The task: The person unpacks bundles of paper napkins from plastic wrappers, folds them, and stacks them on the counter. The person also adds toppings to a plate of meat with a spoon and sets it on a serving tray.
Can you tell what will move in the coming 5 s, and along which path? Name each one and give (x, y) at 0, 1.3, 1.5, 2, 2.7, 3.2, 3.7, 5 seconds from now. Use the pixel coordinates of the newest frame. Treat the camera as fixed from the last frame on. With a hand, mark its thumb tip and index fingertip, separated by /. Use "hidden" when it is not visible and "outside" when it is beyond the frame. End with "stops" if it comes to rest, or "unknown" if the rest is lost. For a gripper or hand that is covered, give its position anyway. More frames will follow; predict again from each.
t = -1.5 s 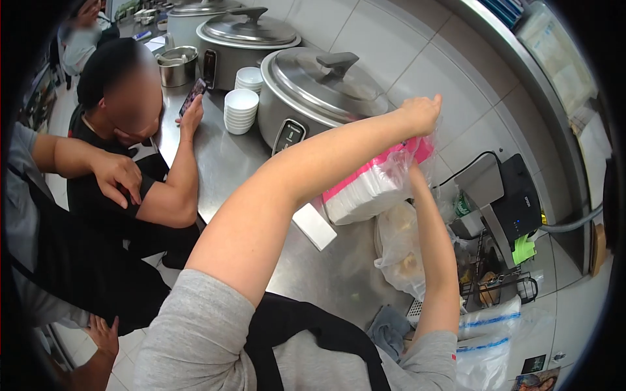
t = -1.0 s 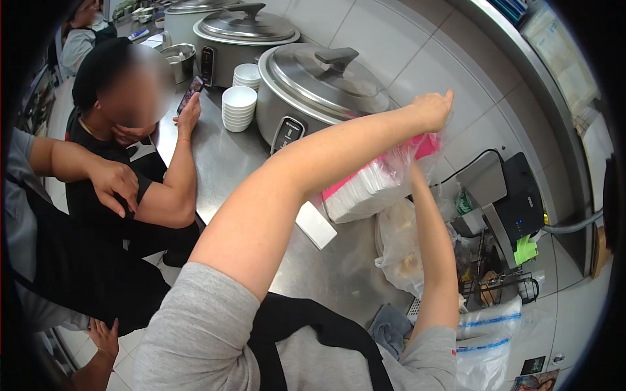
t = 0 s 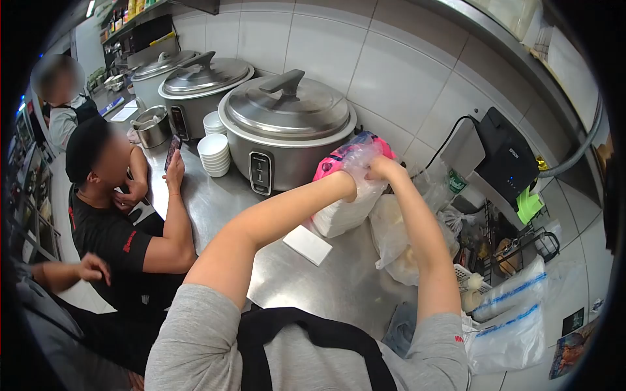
opened pink and clear plastic bag of napkins: (352, 191) (360, 182) (359, 178) (357, 178) (357, 178) (349, 178) stops
small stack of white paper napkins: (307, 244) (307, 244) (307, 244) (306, 247) (413, 180) (373, 143) hidden hidden
left hand: (351, 193)/(348, 183) (381, 168)/(376, 158) (383, 169)/(378, 164) (298, 228)/(303, 223) (354, 167)/(355, 141) (359, 108)/(370, 100) (368, 102)/(387, 90) (362, 102)/(385, 90)
right hand: (368, 177)/(364, 168) (397, 149)/(398, 141) (404, 139)/(409, 135) (312, 248)/(323, 235) (405, 190)/(414, 180) (382, 141)/(383, 129) (370, 110)/(372, 107) (360, 162)/(356, 151)

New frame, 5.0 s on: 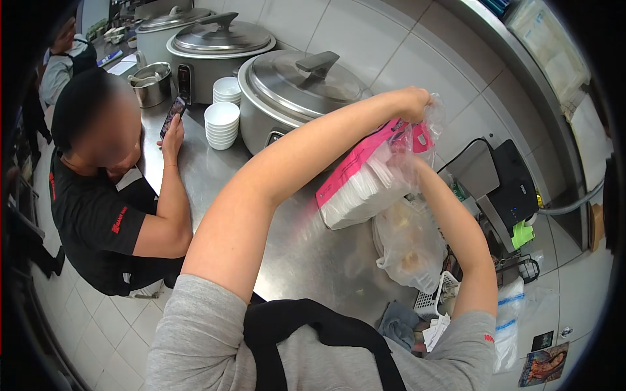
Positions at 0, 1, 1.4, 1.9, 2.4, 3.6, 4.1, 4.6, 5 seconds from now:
opened pink and clear plastic bag of napkins: (372, 176) (371, 176) (379, 183) (370, 188) (377, 188) (371, 192) (371, 198) (366, 202) (383, 195)
left hand: (411, 111)/(432, 104) (414, 110)/(435, 103) (446, 153)/(446, 150) (377, 195)/(380, 178) (382, 185)/(377, 164) (408, 165)/(411, 164) (411, 172)/(415, 173) (406, 185)/(408, 184) (420, 167)/(406, 160)
right hand: (385, 163)/(379, 150) (362, 172)/(359, 160) (404, 167)/(401, 160) (394, 188)/(393, 177) (393, 185)/(391, 186) (361, 177)/(363, 167) (370, 208)/(359, 179) (349, 206)/(348, 181) (384, 170)/(377, 154)

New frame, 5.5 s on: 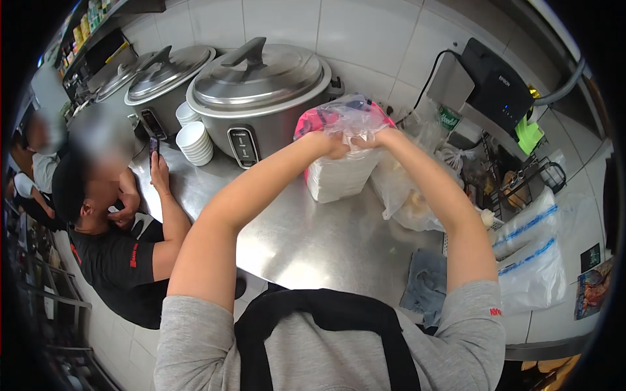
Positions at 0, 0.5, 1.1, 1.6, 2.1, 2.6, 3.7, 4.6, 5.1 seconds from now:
opened pink and clear plastic bag of napkins: (344, 156) (344, 134) (355, 114) (352, 121) (344, 145) (346, 139) stops
left hand: (345, 149)/(341, 141) (345, 98)/(341, 95) (374, 7)/(360, 4) (291, 234)/(296, 218) (230, 310)/(228, 305) (238, 366)/(237, 367) unknown
right hand: (344, 138)/(344, 125) (371, 95)/(378, 92) (388, 31)/(392, 38) (340, 106)/(331, 99) (325, 125)/(317, 107) (206, 267)/(184, 280) (151, 350)/(149, 345) (235, 390)/(242, 388) outside

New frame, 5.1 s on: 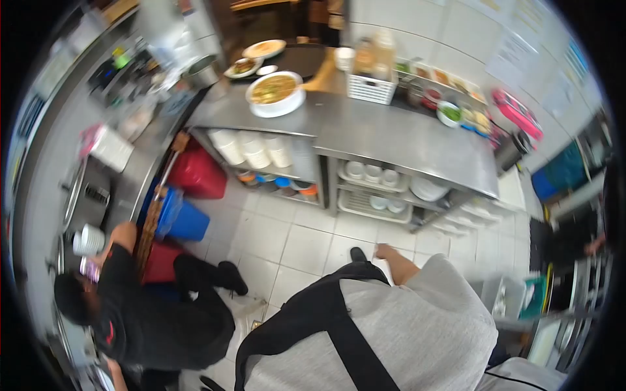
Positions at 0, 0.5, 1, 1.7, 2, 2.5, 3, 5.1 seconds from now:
pink Joshua napkin pack: (516, 112) (516, 112) (516, 112) (516, 112) (515, 112) (542, 115) (573, 200) (511, 120)
pink Joshua napkin pack: hidden (510, 122) (510, 122) (510, 122) (510, 122) (510, 122) (517, 127) (460, 375)
left hand: (247, 315)/(247, 316) (283, 261)/(281, 260) (343, 250)/(342, 249) (498, 148)/(498, 151) (518, 143)/(517, 144) (504, 114)/(502, 111) (534, 150)/(534, 147) unknown
right hand: (375, 253)/(378, 250) (455, 231)/(457, 232) (525, 209)/(523, 210) (503, 97)/(502, 91) (493, 101)/(491, 97) (555, 94)/(555, 92) (595, 178)/(596, 178) (488, 74)/(481, 67)

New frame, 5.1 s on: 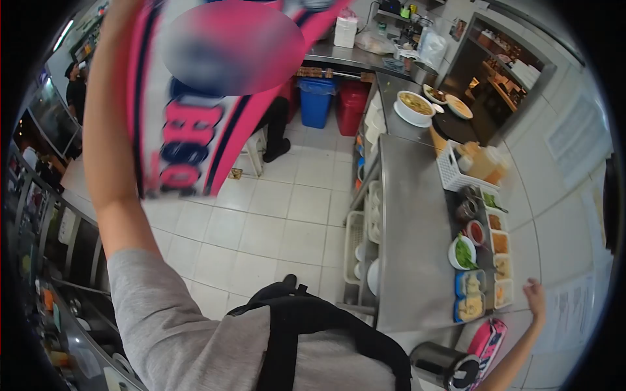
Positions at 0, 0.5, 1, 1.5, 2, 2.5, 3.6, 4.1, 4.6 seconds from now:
pink Joshua napkin pack: (215, 88) (168, 105) (280, 95) (343, 60) (338, 16) (337, 27) (316, 26) (321, 17) (315, 13)
right hand: (528, 276)/(532, 268) (397, 163)/(396, 150) (330, 103)/(326, 102) (354, 69)/(345, 66) (354, 10)/(348, 10) (347, 30)/(344, 33) (331, 34)/(329, 32) (337, 8)/(330, 9) (335, 4)/(330, 4)

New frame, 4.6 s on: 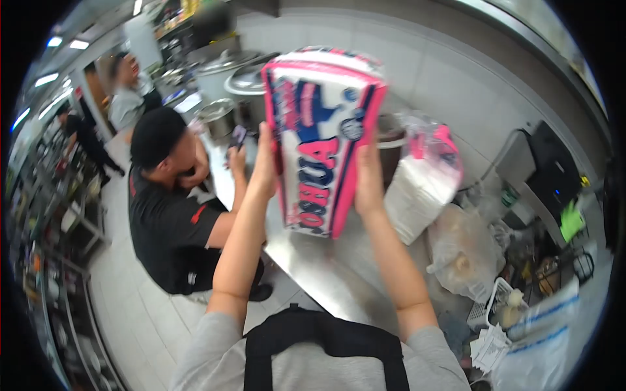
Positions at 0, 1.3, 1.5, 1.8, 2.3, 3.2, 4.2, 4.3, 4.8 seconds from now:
pink Joshua napkin pack: (321, 142) (339, 146) stops
white square dish of glazed meat: hidden (45, 208) (45, 208) (45, 208) (45, 208) (66, 277) hidden hidden hidden
left hand: (267, 120)/(284, 123) (345, 223)/(351, 206) (358, 241)/(365, 227) (326, 247)/(332, 236) (257, 296)/(260, 281) (131, 364)/(125, 354) outside outside unknown
right hand: (372, 140)/(370, 126) (453, 109)/(454, 111) (451, 116)/(453, 117) (455, 97)/(457, 84) (218, 260)/(210, 256) (83, 246)/(73, 254) outside outside unknown

